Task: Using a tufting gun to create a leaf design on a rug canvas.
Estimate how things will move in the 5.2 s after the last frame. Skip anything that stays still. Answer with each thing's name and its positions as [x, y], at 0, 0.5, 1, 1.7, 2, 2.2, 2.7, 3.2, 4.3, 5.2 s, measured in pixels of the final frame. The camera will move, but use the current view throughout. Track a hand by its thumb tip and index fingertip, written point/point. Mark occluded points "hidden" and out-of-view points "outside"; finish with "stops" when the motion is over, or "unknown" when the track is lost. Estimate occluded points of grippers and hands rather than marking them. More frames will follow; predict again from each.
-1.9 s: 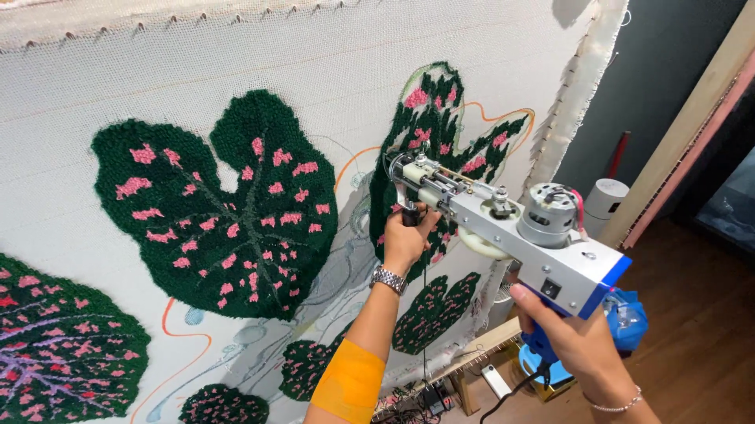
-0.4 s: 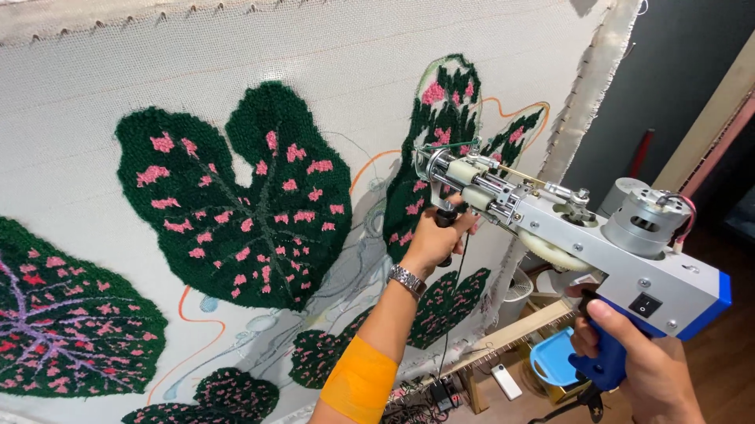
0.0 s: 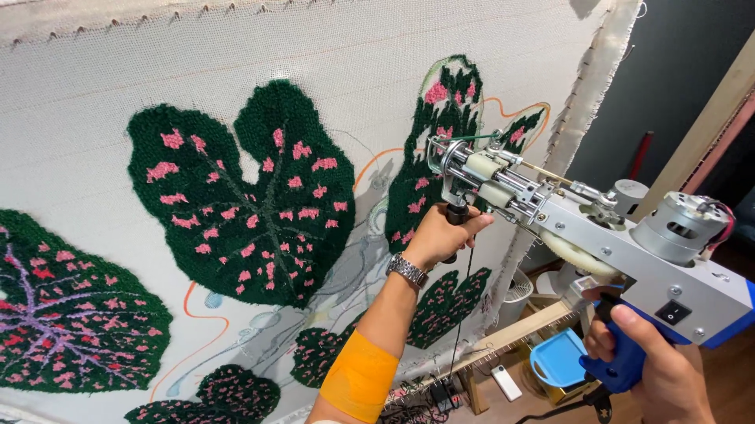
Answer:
silver and blue tufting gun: [613, 257] [585, 260] [555, 246] [538, 237] [545, 231] [549, 230] [618, 247] [593, 257] [530, 247] [576, 230]
left hand: [489, 220]/[483, 223] [479, 236]/[479, 242] [466, 223]/[461, 224] [454, 202]/[447, 210] [454, 195]/[447, 203] [458, 194]/[449, 198] [495, 216]/[498, 219] [486, 234]/[485, 238] [455, 208]/[447, 217] [467, 205]/[472, 201]
right hand: [618, 308]/[594, 298] [596, 311]/[587, 305] [557, 293]/[547, 288] [530, 280]/[528, 281] [536, 273]/[537, 273] [542, 273]/[540, 271] [629, 311]/[606, 300] [602, 308]/[594, 303] [523, 288]/[531, 284] [578, 281]/[569, 279]

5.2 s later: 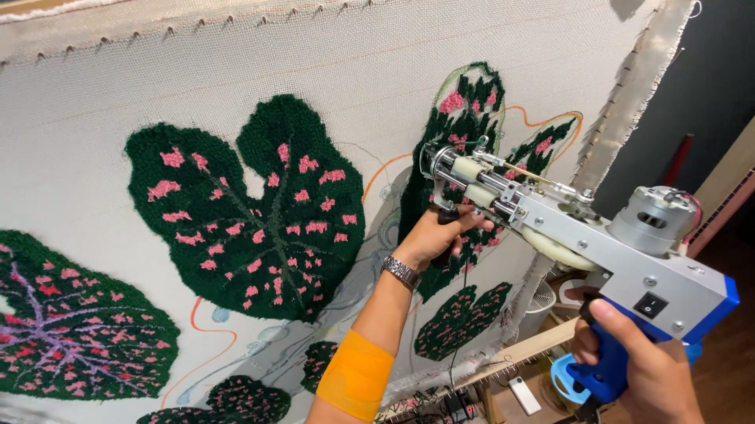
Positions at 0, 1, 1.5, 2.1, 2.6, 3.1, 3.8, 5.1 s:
silver and blue tufting gun: [596, 250] [615, 268] [581, 254] [560, 250] [568, 241] [585, 242] [654, 265] [676, 289]
left hand: [478, 218]/[483, 213] [496, 244]/[494, 250] [478, 226]/[477, 228] [462, 215]/[464, 217] [468, 202]/[462, 212] [478, 205]/[476, 197] [509, 221]/[511, 223] [420, 181]/[415, 174]
right hand: [597, 307]/[587, 302] [625, 330]/[607, 319] [579, 310]/[571, 301] [552, 300]/[539, 305] [556, 293]/[554, 294] [577, 294]/[572, 290] [662, 332]/[638, 322] [682, 357]/[644, 342]

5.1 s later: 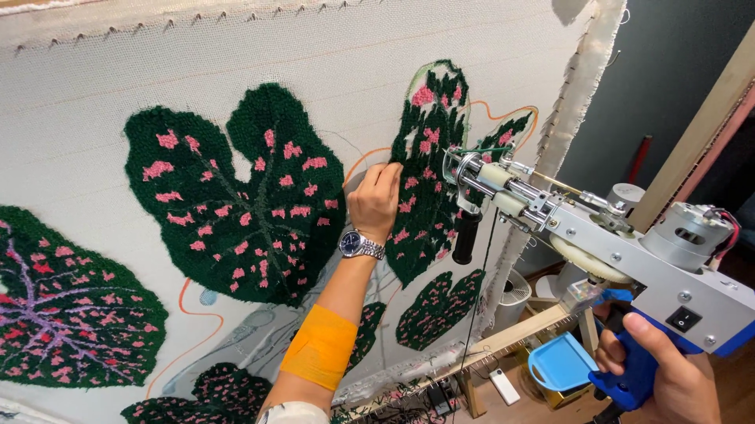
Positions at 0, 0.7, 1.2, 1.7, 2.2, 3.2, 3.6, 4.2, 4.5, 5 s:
silver and blue tufting gun: [623, 257] [611, 257] [602, 254] [597, 252] [583, 246] [521, 245] [515, 237] [518, 230] [525, 222] [582, 229]
left hand: [402, 169]/[397, 163] [407, 168]/[403, 164] [413, 197]/[402, 193] [423, 204]/[419, 203] [476, 223]/[475, 226] [446, 213]/[444, 213] [442, 200]/[441, 209] [443, 191]/[438, 199] [445, 182]/[437, 187] [470, 197]/[477, 198]
right hand: [629, 314]/[600, 307] [620, 312]/[598, 305] [609, 309]/[590, 304] [604, 307]/[587, 301] [590, 295]/[577, 291] [508, 283]/[506, 281] [500, 276]/[509, 275] [505, 269]/[512, 268] [512, 264]/[521, 259] [585, 282]/[571, 270]

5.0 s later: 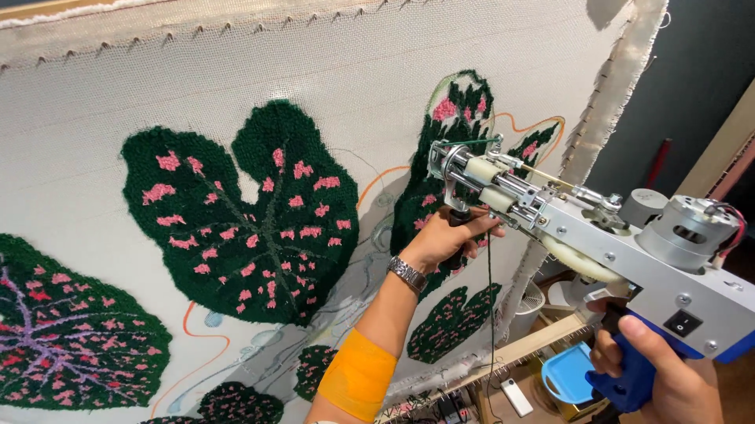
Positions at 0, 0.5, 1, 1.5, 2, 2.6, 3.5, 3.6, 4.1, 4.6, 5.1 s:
silver and blue tufting gun: [619, 259] [630, 278] [612, 273] [561, 257] [568, 249] [593, 245] [654, 302] [648, 301] [649, 310] [641, 313] [628, 323]
left hand: [491, 218]/[497, 217] [499, 250]/[500, 258] [492, 250]/[494, 258] [469, 220]/[468, 222] [471, 206]/[466, 208] [476, 207]/[474, 196] [434, 180]/[420, 162] [428, 175]/[420, 163] [428, 189]/[412, 172] [412, 197]/[404, 200] [417, 182]/[415, 177]
right hand: [623, 320]/[604, 302] [640, 339]/[617, 324] [623, 331]/[614, 321] [554, 306]/[549, 298] [558, 299]/[552, 298] [592, 300]/[570, 294] [684, 390]/[635, 359] [677, 390]/[633, 362] [671, 394]/[628, 369] [666, 399]/[625, 373] [654, 402]/[613, 377]

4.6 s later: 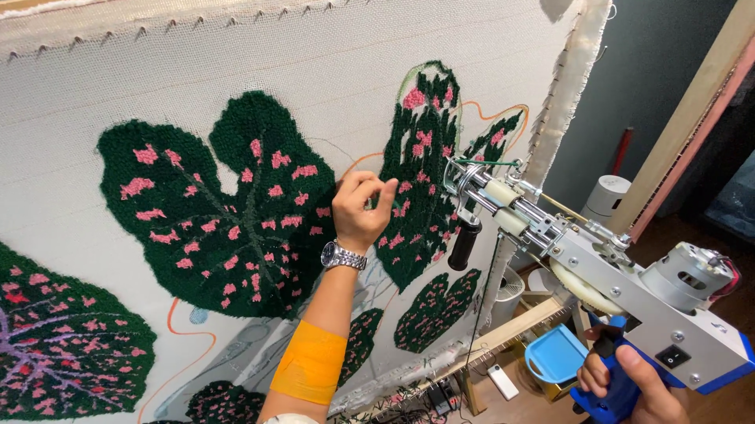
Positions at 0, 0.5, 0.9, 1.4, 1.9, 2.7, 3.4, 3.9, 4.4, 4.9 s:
silver and blue tufting gun: [604, 277] [592, 285] [596, 288] [595, 288] [587, 283] [574, 266] [569, 251] [522, 236] [524, 233] [596, 252]
left hand: [389, 180]/[381, 183] [392, 165]/[390, 160] [384, 167]/[378, 163] [381, 158]/[378, 157] [422, 221]/[408, 225] [462, 247]/[460, 251] [464, 241]/[460, 242] [441, 210]/[437, 219] [441, 204]/[439, 213] [475, 223]/[474, 219]
right hand: [627, 351]/[593, 333] [616, 353]/[582, 337] [618, 357]/[588, 340] [615, 353]/[589, 333] [609, 346]/[591, 321] [594, 319]/[578, 310] [583, 303]/[563, 296] [514, 281]/[511, 278] [514, 279]/[513, 278] [605, 311]/[580, 298]

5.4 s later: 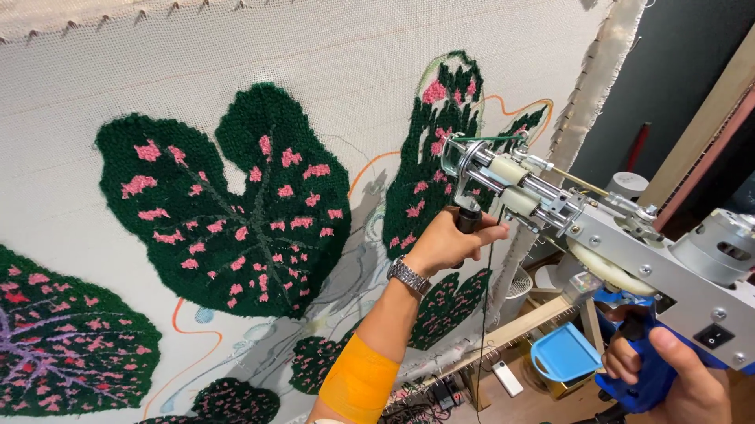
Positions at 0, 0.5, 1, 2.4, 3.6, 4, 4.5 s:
silver and blue tufting gun: [646, 265] [602, 258] [595, 255] [529, 247] [545, 235] [560, 231] [623, 246]
left hand: [502, 233]/[497, 228] [482, 246]/[479, 251] [480, 243]/[476, 246] [447, 212]/[442, 216] [452, 191]/[448, 195] [457, 186]/[449, 190] [493, 208]/[496, 212]
right hand: [656, 334]/[622, 315] [618, 316]/[593, 301] [606, 308]/[583, 305] [523, 298]/[516, 295] [540, 283]/[537, 280] [553, 279]/[552, 271] [631, 305]/[605, 292]

